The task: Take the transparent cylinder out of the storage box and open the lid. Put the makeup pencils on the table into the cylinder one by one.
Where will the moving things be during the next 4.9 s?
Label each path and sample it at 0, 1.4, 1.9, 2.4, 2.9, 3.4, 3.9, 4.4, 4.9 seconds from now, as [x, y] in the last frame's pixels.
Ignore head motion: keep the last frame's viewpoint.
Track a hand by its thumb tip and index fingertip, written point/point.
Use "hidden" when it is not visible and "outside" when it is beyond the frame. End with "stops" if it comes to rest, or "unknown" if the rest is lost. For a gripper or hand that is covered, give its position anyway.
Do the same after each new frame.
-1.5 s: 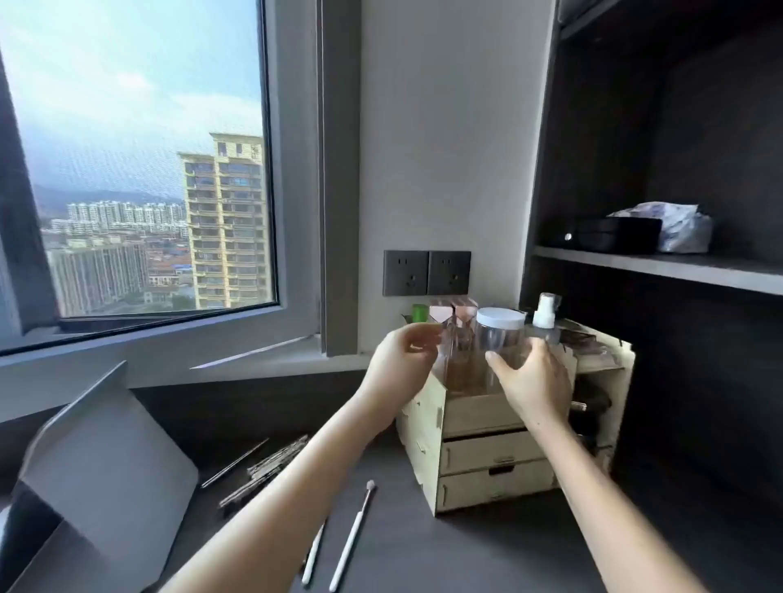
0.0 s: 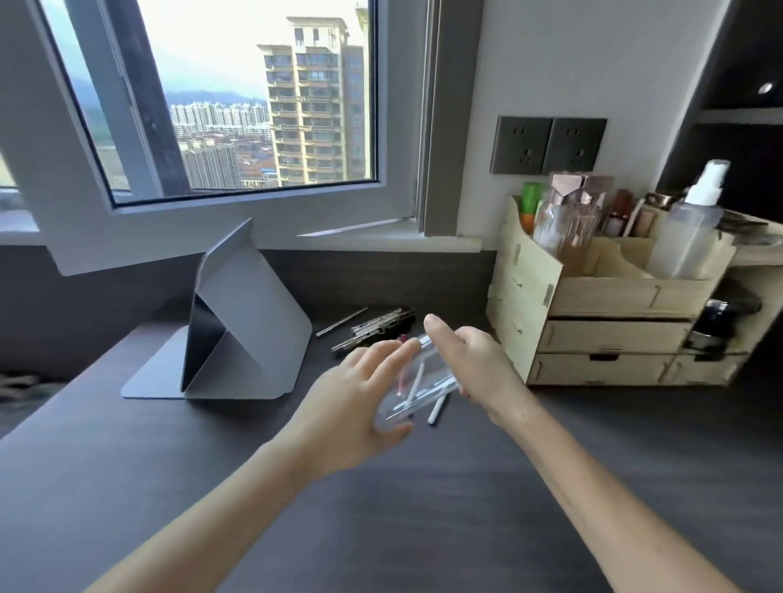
clear plastic jar: [410, 386] [301, 355] [319, 362] [327, 366] [319, 362] [314, 357] [332, 365] [284, 342] [284, 341]
white jar lid: [443, 357] [488, 412] stops
white makeup brush: [438, 408] [438, 408] [456, 382] [403, 302] [332, 377] [326, 375] [330, 391] hidden hidden
white makeup brush: [411, 382] [411, 382] [411, 382] [411, 382] [411, 382] [441, 390] [378, 345] hidden hidden
left hand: [413, 427]/[415, 340] [339, 373]/[284, 319] [335, 396]/[307, 331] [334, 395]/[308, 334] [336, 391]/[306, 329] [330, 386]/[294, 327] [340, 395]/[311, 334] [314, 365]/[268, 316] [314, 364]/[265, 315]
right hand: [424, 313]/[451, 358] [469, 377]/[481, 372] [464, 341]/[464, 336] [432, 298]/[443, 285] [397, 324]/[389, 337] [432, 359]/[440, 347] [390, 332]/[405, 321] [382, 354]/[373, 354] [380, 386]/[377, 387]

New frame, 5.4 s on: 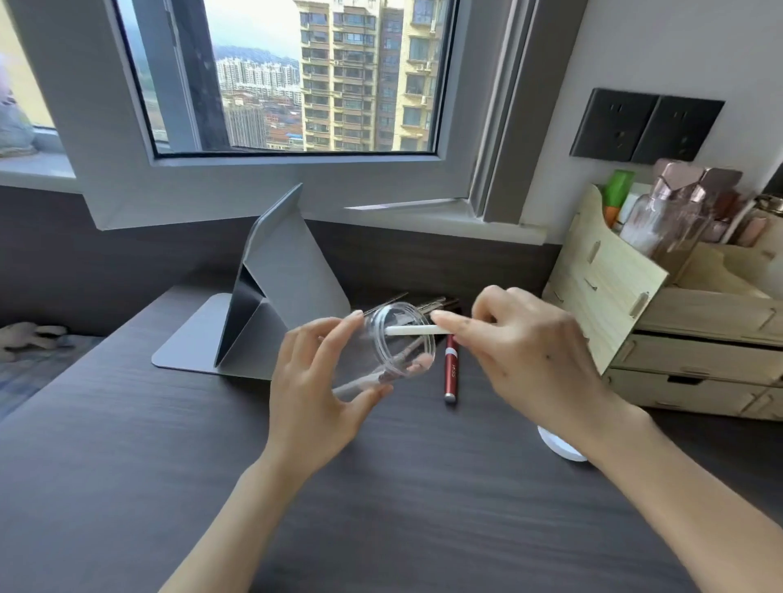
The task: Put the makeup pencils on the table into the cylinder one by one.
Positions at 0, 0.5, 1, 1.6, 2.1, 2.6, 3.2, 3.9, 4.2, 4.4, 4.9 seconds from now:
clear plastic jar: [377, 352] [362, 342] [325, 328] [335, 330] [348, 333] [384, 365] [364, 341] [353, 333] [368, 347] [371, 347] [350, 335]
white makeup brush: hidden hidden [416, 314] [432, 319] [464, 274] [407, 379] hidden hidden hidden hidden hidden
white makeup brush: hidden hidden [402, 315] [402, 315] [402, 315] [402, 315] [406, 322] [475, 253] [396, 350] [376, 366] hidden
pale pink makeup pencil: [400, 359] [400, 359] [400, 359] [400, 359] [400, 359] [400, 359] [400, 359] [400, 359] [400, 359] [400, 359] [401, 386]
left hand: [384, 379]/[357, 311] [382, 377]/[346, 306] [360, 354]/[313, 298] [367, 357]/[320, 302] [374, 365]/[331, 306] [393, 397]/[374, 326] [384, 372]/[348, 306] [375, 367]/[339, 300] [378, 379]/[353, 308] [385, 381]/[355, 307] [379, 367]/[337, 303]
right hand: [486, 325]/[446, 307] [468, 280]/[463, 298] [437, 309]/[428, 311] [439, 325]/[440, 321] [475, 277]/[462, 272] [419, 370]/[442, 361] [437, 321]/[434, 321] [537, 262]/[532, 264] [441, 314]/[436, 316] [442, 331]/[403, 332] [418, 399]/[417, 400]

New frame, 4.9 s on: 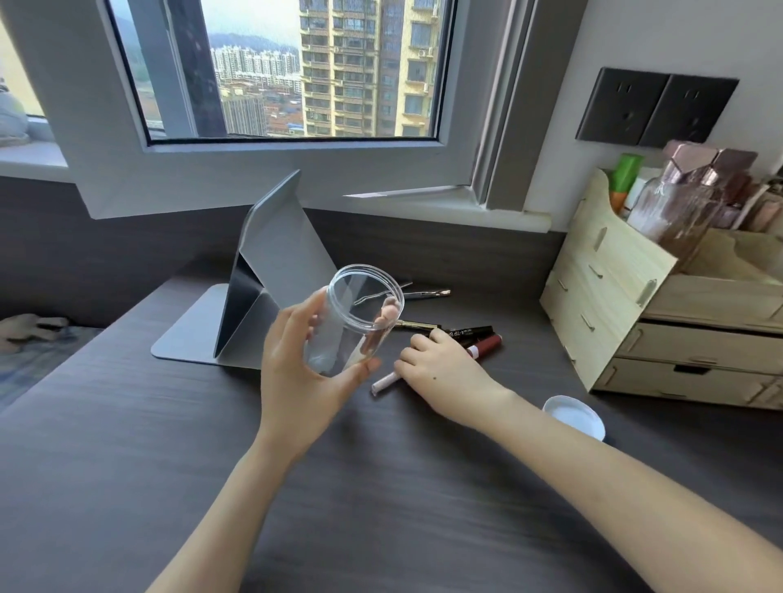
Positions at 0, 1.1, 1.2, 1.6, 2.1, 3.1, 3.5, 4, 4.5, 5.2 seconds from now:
clear plastic jar: [349, 324] [372, 343] [367, 339] [365, 337] [374, 342] [367, 337] [369, 340] [390, 360] [385, 352] [381, 349]
pale pink makeup pencil: [401, 375] [370, 367] [366, 365] [367, 362] hidden hidden hidden hidden hidden hidden
red makeup pen: [478, 350] [478, 350] [478, 350] [459, 361] [520, 314] [391, 335] [393, 338] [391, 369] [385, 363] [389, 354]
slim black eyeliner: [440, 339] [440, 339] [440, 339] [440, 339] [440, 339] [440, 339] [471, 381] [477, 367] [395, 376] [397, 368]
black mascara tube: [467, 334] [467, 334] [467, 334] [467, 334] [467, 334] [467, 334] [477, 371] [492, 387] [492, 387] [524, 300]
left hand: [378, 357]/[335, 292] [388, 375]/[357, 302] [387, 372]/[352, 301] [385, 371]/[351, 300] [390, 375]/[360, 303] [387, 372]/[356, 304] [389, 375]/[358, 305] [399, 394]/[377, 320] [396, 390]/[371, 315] [394, 386]/[368, 312]
right hand: [419, 389]/[417, 390] [455, 306]/[449, 295] [480, 298]/[473, 296] [485, 359]/[474, 341] [562, 327]/[567, 320] [485, 368]/[482, 357] [494, 368]/[488, 365] [460, 344]/[454, 334] [500, 307]/[480, 309] [557, 318]/[546, 310]

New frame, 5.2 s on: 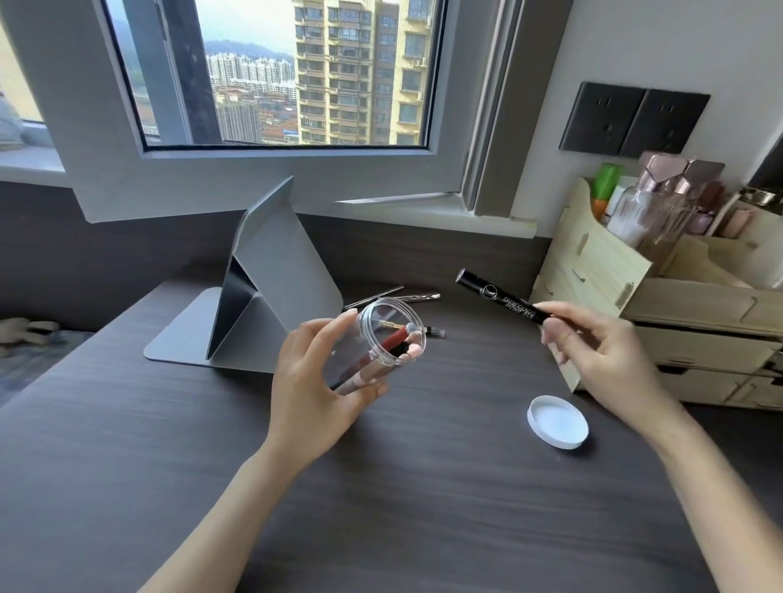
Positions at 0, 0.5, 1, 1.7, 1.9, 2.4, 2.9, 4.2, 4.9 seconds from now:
clear plastic jar: [371, 348] [376, 361] [346, 328] [357, 337] [364, 344] [365, 348] [362, 344] [350, 334] [338, 326]
red makeup pen: [377, 351] [372, 334] [366, 317] hidden hidden hidden hidden hidden hidden
black mascara tube: [504, 300] [379, 372] [333, 348] [342, 359] [351, 364] [348, 367] [343, 363] [329, 355] [319, 350]
gold makeup pencil: [417, 329] [412, 327] [409, 326] [505, 251] [448, 251] [395, 314] [352, 349] hidden hidden
silver tweezers: [412, 297] [412, 297] [412, 297] [412, 297] hidden hidden hidden [436, 312] hidden
left hand: [383, 385]/[358, 313] [390, 398]/[369, 320] [370, 366]/[332, 300] [379, 374]/[344, 306] [386, 382]/[353, 312] [385, 385]/[356, 312] [382, 381]/[352, 311] [372, 369]/[338, 305] [370, 362]/[327, 299]
right hand: [538, 318]/[528, 310] [401, 346]/[421, 344] [430, 319]/[429, 314] [463, 275]/[469, 269] [392, 283]/[407, 277] [373, 322]/[375, 314] [384, 324]/[385, 304] [463, 283]/[446, 294] [434, 257]/[425, 263]

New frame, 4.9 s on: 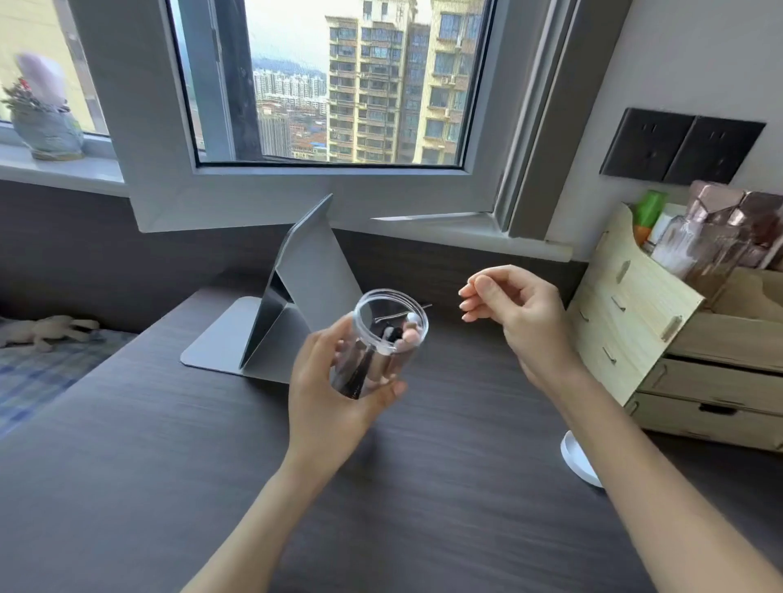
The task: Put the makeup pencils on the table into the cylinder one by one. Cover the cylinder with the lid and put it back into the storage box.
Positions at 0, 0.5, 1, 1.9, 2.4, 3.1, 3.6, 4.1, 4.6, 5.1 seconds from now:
clear plastic jar: [374, 346] [341, 333] [353, 335] [410, 375] [409, 376] [421, 400] [422, 409] [446, 410] [462, 417] [715, 289]
white jar lid: [582, 459] [582, 459] [582, 459] [584, 449] [584, 446] [478, 391] [477, 396] [508, 397] [528, 389] outside
thin metal makeup tool: [404, 313] [392, 318] [444, 311] [420, 357] [420, 357] hidden hidden hidden hidden hidden
left hand: [404, 385]/[366, 319] [382, 360]/[324, 307] [388, 366]/[338, 312] [427, 416]/[399, 338] [427, 421]/[404, 346] [434, 443]/[424, 358] [445, 459]/[439, 364] [471, 459]/[466, 360] [494, 470]/[481, 369] [707, 356]/[699, 227]
right hand: [472, 281]/[464, 287] [409, 319]/[403, 305] [466, 320]/[456, 316] [485, 331]/[469, 333] [559, 457]/[582, 402] [455, 417]/[449, 341] [463, 423]/[441, 354] [505, 374]/[467, 331] [491, 385]/[481, 343] [715, 290]/outside

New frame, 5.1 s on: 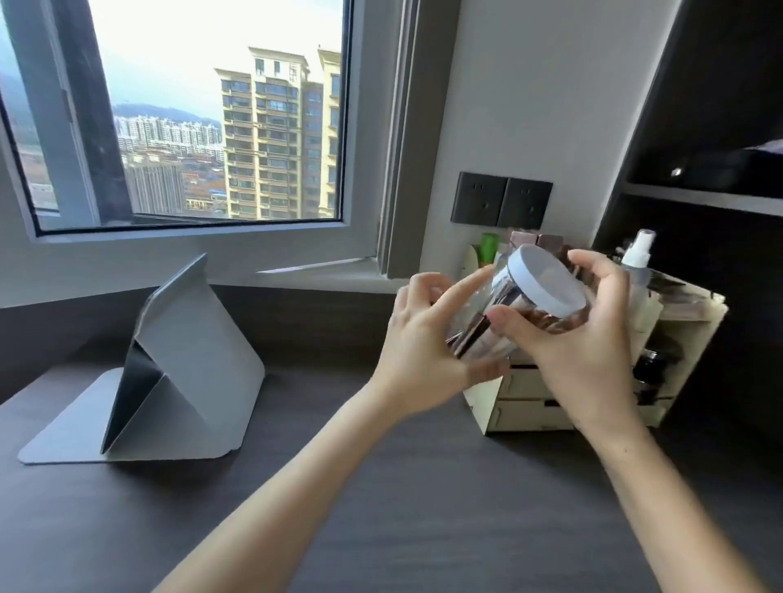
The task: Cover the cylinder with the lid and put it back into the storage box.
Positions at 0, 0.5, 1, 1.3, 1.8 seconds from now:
clear plastic jar: [502, 313] [601, 259] [594, 274] [603, 268] [606, 275]
white jar lid: [547, 280] [655, 217] [612, 217] [629, 213] [643, 225]
left hand: [507, 364]/[491, 267] [543, 288]/[589, 230] [549, 290]/[567, 235] [555, 287]/[581, 232] [523, 276]/[506, 272]
right hand: [491, 316]/[563, 250] [604, 250]/[662, 199] [583, 239]/[616, 204] [597, 237]/[634, 200] [607, 251]/[647, 214]

